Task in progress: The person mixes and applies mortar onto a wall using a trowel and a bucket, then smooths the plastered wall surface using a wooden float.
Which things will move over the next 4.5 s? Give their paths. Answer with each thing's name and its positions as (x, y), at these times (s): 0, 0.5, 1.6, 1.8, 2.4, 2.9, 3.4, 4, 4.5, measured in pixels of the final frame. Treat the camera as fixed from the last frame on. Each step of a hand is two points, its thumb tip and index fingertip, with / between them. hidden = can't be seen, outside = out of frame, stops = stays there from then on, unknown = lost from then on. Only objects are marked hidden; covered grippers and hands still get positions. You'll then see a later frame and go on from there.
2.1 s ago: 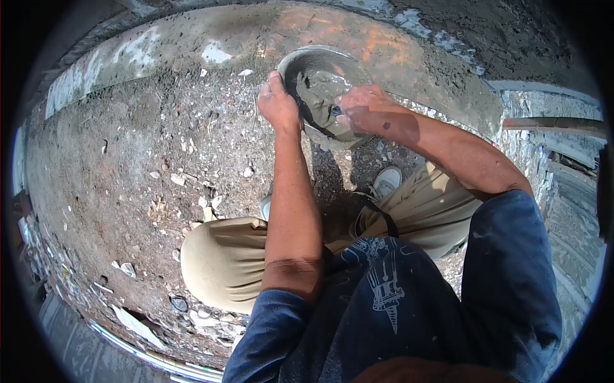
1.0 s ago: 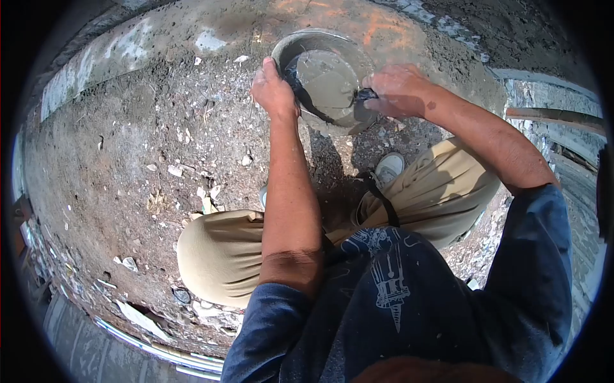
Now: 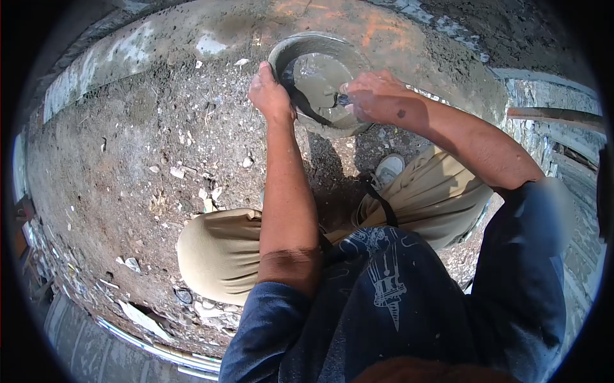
mortar-coated black bucket: (319, 83) (318, 85) (329, 89) (339, 85) (590, 194) hidden hidden hidden hidden
steel trowel with dark handle: (328, 97) (365, 100) (385, 81) (421, 73) hidden hidden hidden hidden hidden
left hand: (261, 61)/(277, 69) (255, 67)/(268, 66) (311, 110)/(312, 110) (318, 115)/(317, 118) (567, 321)/(568, 314) unknown
right hand: (356, 97)/(349, 85) (410, 109)/(403, 93) (413, 114)/(407, 95) (449, 107)/(443, 89) unknown

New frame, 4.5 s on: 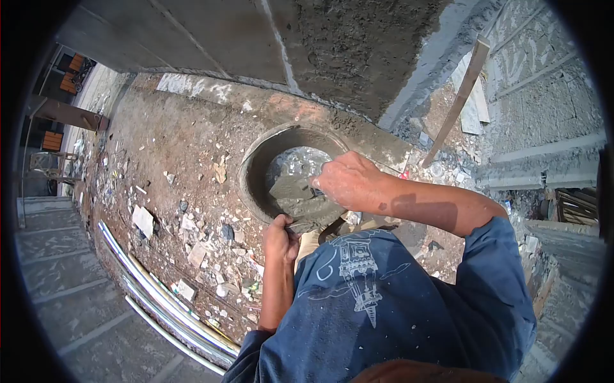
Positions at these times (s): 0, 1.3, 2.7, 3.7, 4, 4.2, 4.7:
mortar-coated black bucket: (296, 178) (337, 221) (343, 213) (332, 258) (346, 220) (355, 187) (351, 207)
steel trowel with dark handle: (297, 190) (350, 227) (387, 99) (353, 199) (392, 28) (392, 94) (370, 213)
left hand: (287, 217)/(289, 216) (354, 251)/(341, 246) (355, 249)/(355, 248) (349, 291)/(353, 285) (359, 253)/(363, 253) (366, 226)/(365, 226) (363, 245)/(353, 238)
right hand: (338, 183)/(333, 180) (377, 215)/(362, 205) (435, 101)/(422, 85) (383, 180)/(370, 185) (429, 42)/(420, 36) (431, 96)/(419, 83) (397, 203)/(380, 193)

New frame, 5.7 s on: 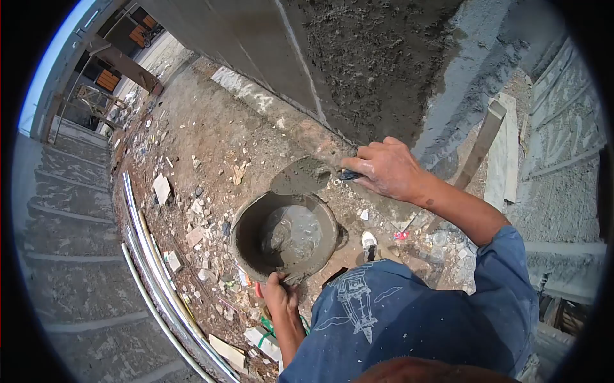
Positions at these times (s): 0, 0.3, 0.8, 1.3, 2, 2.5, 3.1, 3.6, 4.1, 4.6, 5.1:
mortar-coated black bucket: (284, 237) (283, 246) (287, 291) (332, 253) (303, 279) (316, 285) (330, 241) (294, 283) (315, 266) (344, 244) (334, 256)
steel trowel with dark handle: (309, 176) (299, 256) (297, 296) (406, 137) (318, 295) (417, 129) (349, 234) (307, 300) (439, 90) (366, 251) (409, 195)
left hand: (279, 270)/(279, 270) (281, 283)/(273, 271) (289, 324)/(288, 320) (327, 288)/(328, 287) (301, 313)/(300, 310) (313, 316)/(317, 318) (323, 281)/(311, 270) (297, 323)/(297, 319) (311, 301)/(314, 305) (337, 283)/(325, 273) (330, 291)/(313, 279)
right hand: (360, 182)/(348, 164) (329, 263)/(326, 250) (335, 293)/(328, 279) (455, 157)/(452, 139) (351, 297)/(342, 281) (442, 153)/(440, 147) (379, 239)/(371, 232) (352, 295)/(340, 277) (488, 130)/(483, 105) (396, 260)/(391, 248) (452, 199)/(450, 201)

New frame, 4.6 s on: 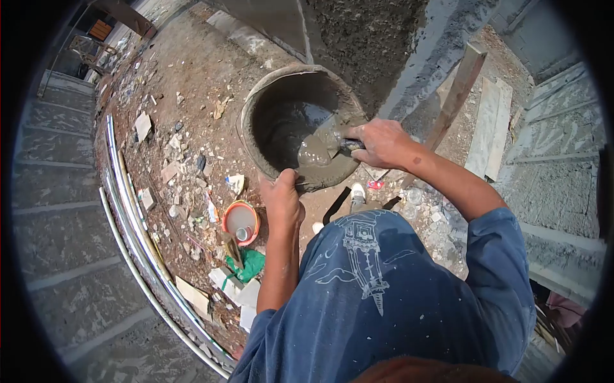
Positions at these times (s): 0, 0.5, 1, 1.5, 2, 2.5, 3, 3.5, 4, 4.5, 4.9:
mortar-coated black bucket: (302, 127) (294, 154) (303, 144) (303, 129) (235, 155) (263, 160) (286, 143) (245, 177) (251, 154) (309, 130) (250, 171)
steel trowel with dark handle: (326, 144) (376, 95) (345, 104) (328, 141) (240, 146) outside (301, 122) (266, 191) outside (341, 111) (265, 193)
left hand: (291, 171)/(280, 160) (285, 191)/(270, 179) (293, 185)/(273, 165) (291, 176)/(274, 153) (235, 202)/(231, 193) (264, 200)/(265, 198) (283, 187)/(266, 175) (248, 228)/(232, 214) (248, 202)/(239, 194) (297, 180)/(278, 162) (250, 223)/(229, 201)
right hand: (358, 156)/(354, 146) (422, 102)/(421, 109) (397, 105)/(385, 90) (364, 138)/(357, 129) (290, 136)/(275, 123) outside (350, 120)/(338, 113) (304, 185)/(295, 169) outside (377, 122)/(367, 115) (297, 193)/(287, 174)

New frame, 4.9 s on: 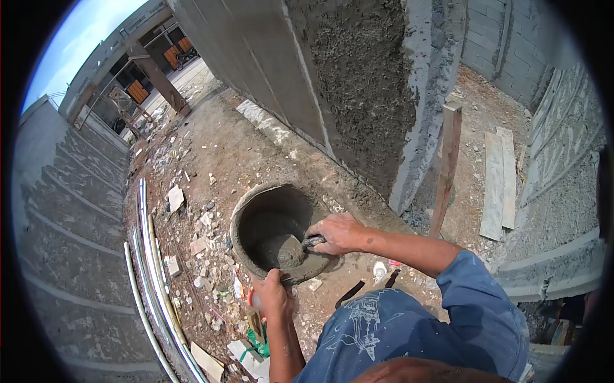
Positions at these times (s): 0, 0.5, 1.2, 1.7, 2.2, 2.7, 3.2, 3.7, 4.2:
mortar-coated black bucket: (281, 233) (228, 233) (295, 205) (255, 227) (232, 225) (250, 221) (252, 195) (222, 202) (221, 210)
steel trowel with dark handle: (293, 249) (276, 103) (306, 207) (266, 220) (240, 221) (313, 80) (241, 187) (229, 191) (236, 206)
left hand: (279, 273)/(262, 257) (236, 258)/(232, 256) (298, 235)/(283, 225) (256, 275)/(229, 259) (236, 240)/(224, 235) (248, 223)/(240, 222) (244, 208)/(227, 199) (216, 223)/(198, 217) (214, 225)/(197, 219)
right hand: (318, 248)/(310, 236) (314, 93)/(314, 101) (335, 204)/(323, 195) (292, 212)/(285, 206) (267, 220)/(260, 212) (330, 85)/(333, 87) (264, 191)/(254, 187) (250, 181)/(241, 180) (251, 196)/(244, 191)

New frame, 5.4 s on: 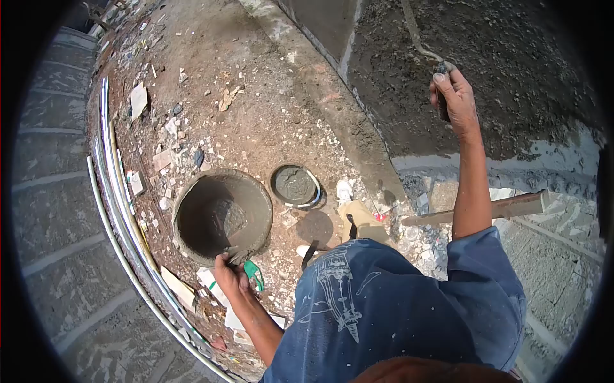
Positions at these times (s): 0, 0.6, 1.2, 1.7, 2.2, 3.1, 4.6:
mortar-coated black bucket: (223, 217) (215, 299) (229, 320) (242, 223) (226, 169) stops
steel trowel with dark handle: (414, 31) (351, 150) (315, 214) (321, 192) (370, 204) (322, 181) (299, 180)
left hand: (223, 253)/(225, 253) (221, 321)/(225, 322) (239, 340)/(240, 337) (241, 240)/(241, 238) (286, 197)/(293, 202) (272, 180)/(267, 184) (311, 267)/(305, 268)
right hand: (436, 74)/(431, 69) (390, 294)/(392, 294) (331, 226)/(340, 214) (332, 204)/(338, 197) (375, 217)/(380, 217) (338, 194)/(340, 188) (305, 187)/(306, 186)

